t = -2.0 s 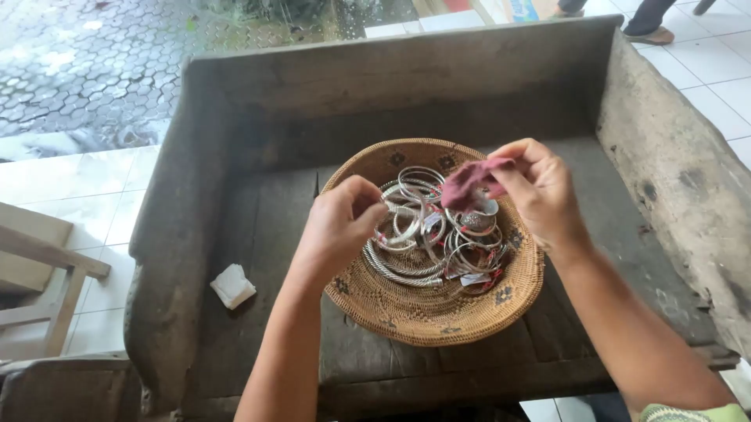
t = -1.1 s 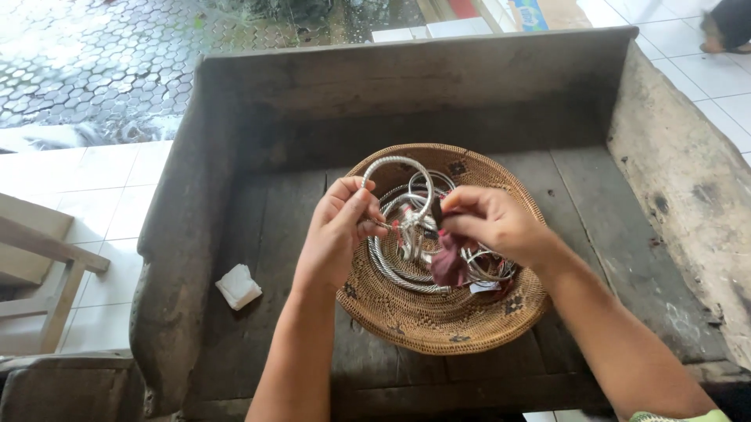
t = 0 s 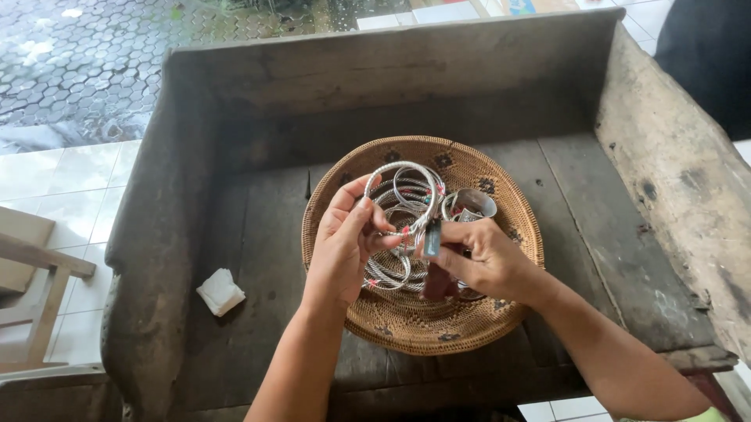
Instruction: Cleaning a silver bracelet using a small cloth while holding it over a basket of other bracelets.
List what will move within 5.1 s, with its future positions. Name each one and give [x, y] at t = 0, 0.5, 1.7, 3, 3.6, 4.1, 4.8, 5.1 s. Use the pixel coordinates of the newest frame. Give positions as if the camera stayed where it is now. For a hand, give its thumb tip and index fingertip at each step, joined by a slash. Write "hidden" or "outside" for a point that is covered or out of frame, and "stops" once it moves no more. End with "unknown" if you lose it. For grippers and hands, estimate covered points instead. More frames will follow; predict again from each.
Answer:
small maroon polishing cloth: [440, 277] [466, 261] [504, 236] [477, 263] [474, 200] [459, 257] [452, 241] [453, 227]
twisted silver bangle: [404, 199] [406, 205] [376, 200] [358, 248] stops
wide engraved silver cuff bracelet: [472, 207] [472, 207] [472, 207] [431, 219] [424, 216] [423, 235] [429, 239] [432, 234]
left hand: [365, 202]/[376, 177] [374, 210]/[387, 188] [341, 203]/[353, 168] [425, 254]/[422, 186] [424, 246]/[409, 195] [445, 270]/[428, 210] [454, 267]/[441, 205] [454, 262]/[434, 202]
right hand: [424, 255]/[413, 269] [448, 234]/[437, 222] [484, 202]/[477, 208] [467, 206]/[454, 212] [519, 183]/[513, 169] [445, 247]/[448, 231] [453, 231]/[445, 214] [453, 239]/[444, 216]

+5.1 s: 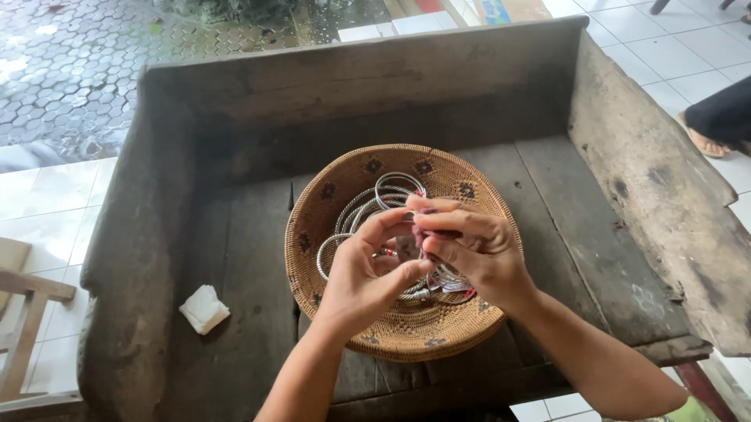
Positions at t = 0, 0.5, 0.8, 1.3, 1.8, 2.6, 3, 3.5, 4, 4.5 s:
small maroon polishing cloth: [429, 232] [422, 242] [435, 239] [443, 218] [426, 218] [457, 213] [431, 245] [421, 230] [417, 256] [431, 241]
wide engraved silver cuff bracelet: [407, 240] [410, 248] [420, 248] [436, 247] [418, 246] [413, 226] [415, 239] [407, 241] [411, 233] [408, 232]
left hand: [432, 267]/[412, 208] [436, 273]/[417, 210] [441, 275]/[429, 214] [442, 275]/[428, 216] [436, 274]/[425, 212] [419, 260]/[405, 197] [433, 268]/[420, 214] [428, 270]/[415, 211] [427, 259]/[414, 206] [429, 262]/[400, 194]
right hand: [430, 244]/[420, 222] [432, 247]/[417, 234] [439, 243]/[428, 226] [453, 215]/[442, 202] [438, 223]/[420, 212] [469, 198]/[458, 181] [429, 251]/[433, 245] [434, 239]/[416, 224] [427, 258]/[411, 245] [437, 248]/[432, 238]

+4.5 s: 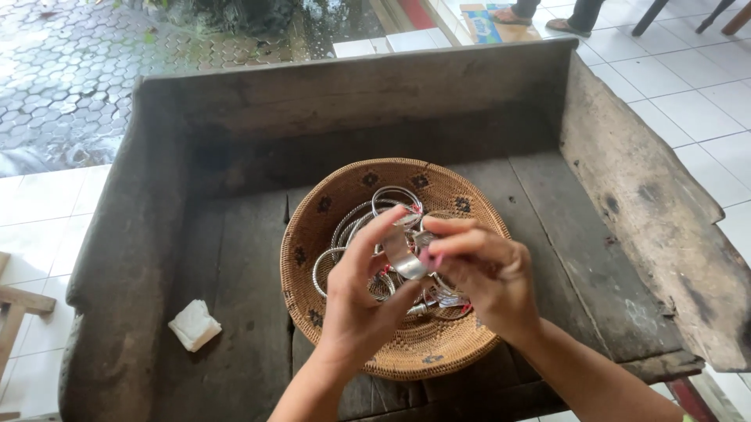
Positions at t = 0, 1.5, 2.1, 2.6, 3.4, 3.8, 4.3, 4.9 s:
small maroon polishing cloth: [431, 258] [462, 234] [424, 255] [421, 260] [431, 241] [433, 248] [415, 256] [405, 255]
wide engraved silver cuff bracelet: [407, 249] [438, 256] [428, 230] [416, 236] [414, 238] [415, 234] [414, 230] [403, 229]
left hand: [429, 279]/[400, 211] [448, 294]/[443, 284] [417, 271]/[423, 259] [419, 270]/[424, 260] [419, 266]/[424, 261] [420, 266]/[422, 263] [418, 264]/[422, 260] [408, 261]/[414, 254]
right hand: [437, 265]/[432, 255] [475, 237]/[466, 225] [432, 272]/[432, 262] [433, 265]/[421, 249] [436, 258]/[427, 253] [442, 251]/[433, 255] [431, 257]/[417, 244] [435, 255]/[415, 234]

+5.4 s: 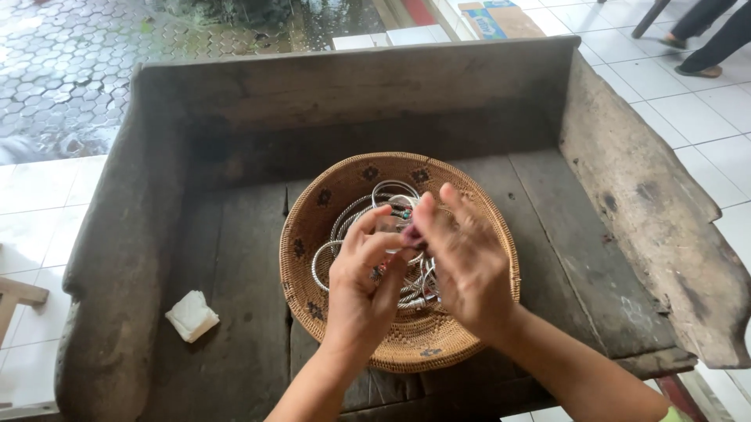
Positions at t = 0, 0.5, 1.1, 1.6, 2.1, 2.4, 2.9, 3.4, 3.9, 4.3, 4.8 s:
small maroon polishing cloth: [414, 236] [424, 232] [448, 216] [452, 217] [442, 236] [435, 201] [421, 221] [453, 215] [414, 226] [404, 248] [418, 233]
wide engraved silver cuff bracelet: [397, 230] [400, 229] [433, 235] [423, 236] [416, 227] [428, 240] [407, 244] [437, 238] [403, 227] [398, 221] [406, 222]
left hand: [409, 253]/[415, 243] [412, 256]/[417, 246] [427, 272]/[435, 268] [425, 267]/[436, 260] [415, 256]/[417, 255] [415, 258]/[421, 256] [402, 247]/[400, 260] [427, 266]/[436, 257] [424, 267]/[429, 248] [406, 259]/[407, 232] [413, 261]/[424, 241]
right hand: [437, 241]/[427, 208] [441, 240]/[433, 206] [472, 226]/[448, 197] [466, 220]/[433, 191] [461, 235]/[448, 203] [450, 218]/[424, 207] [429, 252]/[423, 205] [455, 238]/[439, 214] [420, 236]/[416, 212] [426, 255]/[411, 241] [437, 233]/[424, 226]

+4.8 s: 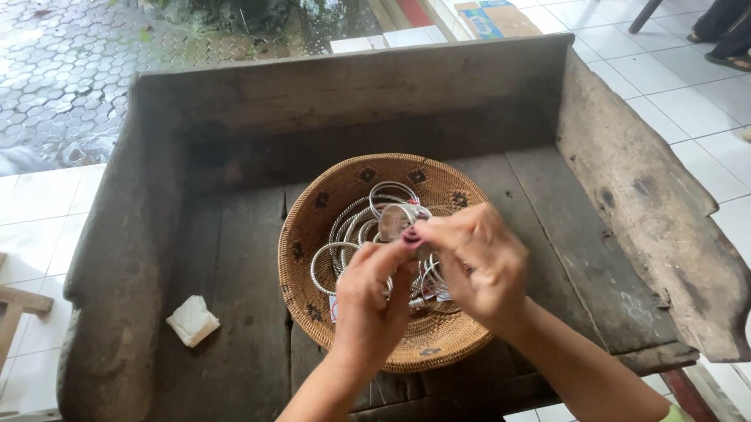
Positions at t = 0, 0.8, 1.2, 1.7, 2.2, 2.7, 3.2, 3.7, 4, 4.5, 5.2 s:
small maroon polishing cloth: [413, 234] [410, 241] [410, 259] [421, 227] [405, 237] [415, 215] [415, 221] [418, 220] [416, 224] [411, 227] [408, 231]
wide engraved silver cuff bracelet: [401, 224] [397, 226] [395, 255] [396, 233] [390, 240] [423, 258] [400, 244] [404, 252] [401, 253] [389, 241] [400, 254]
left hand: [409, 262]/[419, 242] [386, 256]/[393, 228] [386, 251]/[390, 228] [412, 259]/[387, 208] [417, 265]/[391, 211] [442, 287]/[424, 230] [417, 270]/[395, 208] [435, 278]/[409, 218] [428, 279]/[404, 217] [414, 266]/[385, 206] [413, 274]/[404, 213]
right hand: [432, 234]/[418, 227] [426, 255]/[415, 255] [418, 274]/[415, 268] [431, 246]/[426, 230] [421, 255]/[415, 241] [434, 226]/[425, 214] [431, 236]/[423, 219] [432, 237]/[425, 224] [432, 235]/[423, 223] [423, 248]/[416, 234] [424, 245]/[412, 229]

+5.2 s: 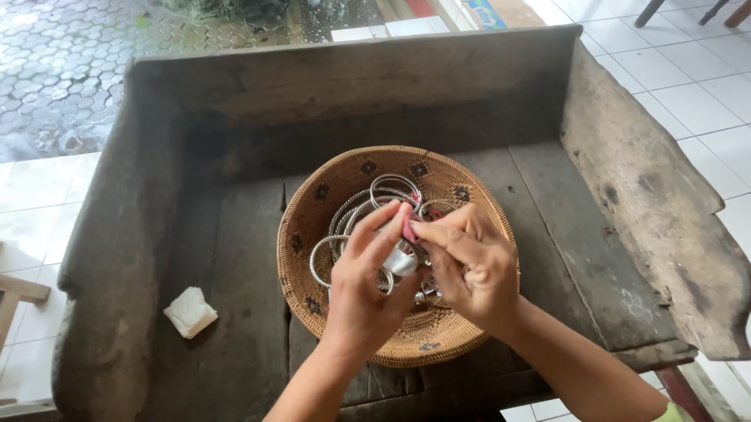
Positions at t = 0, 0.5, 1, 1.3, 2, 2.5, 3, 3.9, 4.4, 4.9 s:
small maroon polishing cloth: [410, 226] [409, 232] [412, 232] [405, 241] [415, 223] [408, 241] [427, 217] [422, 216] [409, 240] [418, 227]
wide engraved silver cuff bracelet: [401, 250] [393, 244] [407, 256] [389, 243] [393, 231] [390, 230] [403, 237] [415, 249] [389, 231] [404, 245]
left hand: [414, 270]/[405, 208] [410, 261]/[362, 188] [420, 265]/[381, 202] [408, 251]/[384, 203] [415, 260]/[385, 199] [411, 258]/[380, 206] [423, 274]/[390, 205] [428, 279]/[417, 218] [401, 265]/[384, 206] [431, 278]/[413, 218]
right hand: [426, 240]/[413, 224] [424, 248]/[410, 229] [425, 245]/[414, 231] [419, 257]/[409, 236] [433, 244]/[423, 224] [424, 260]/[415, 240] [437, 232]/[436, 221] [444, 224]/[434, 212] [425, 255]/[413, 244] [439, 243]/[427, 231]

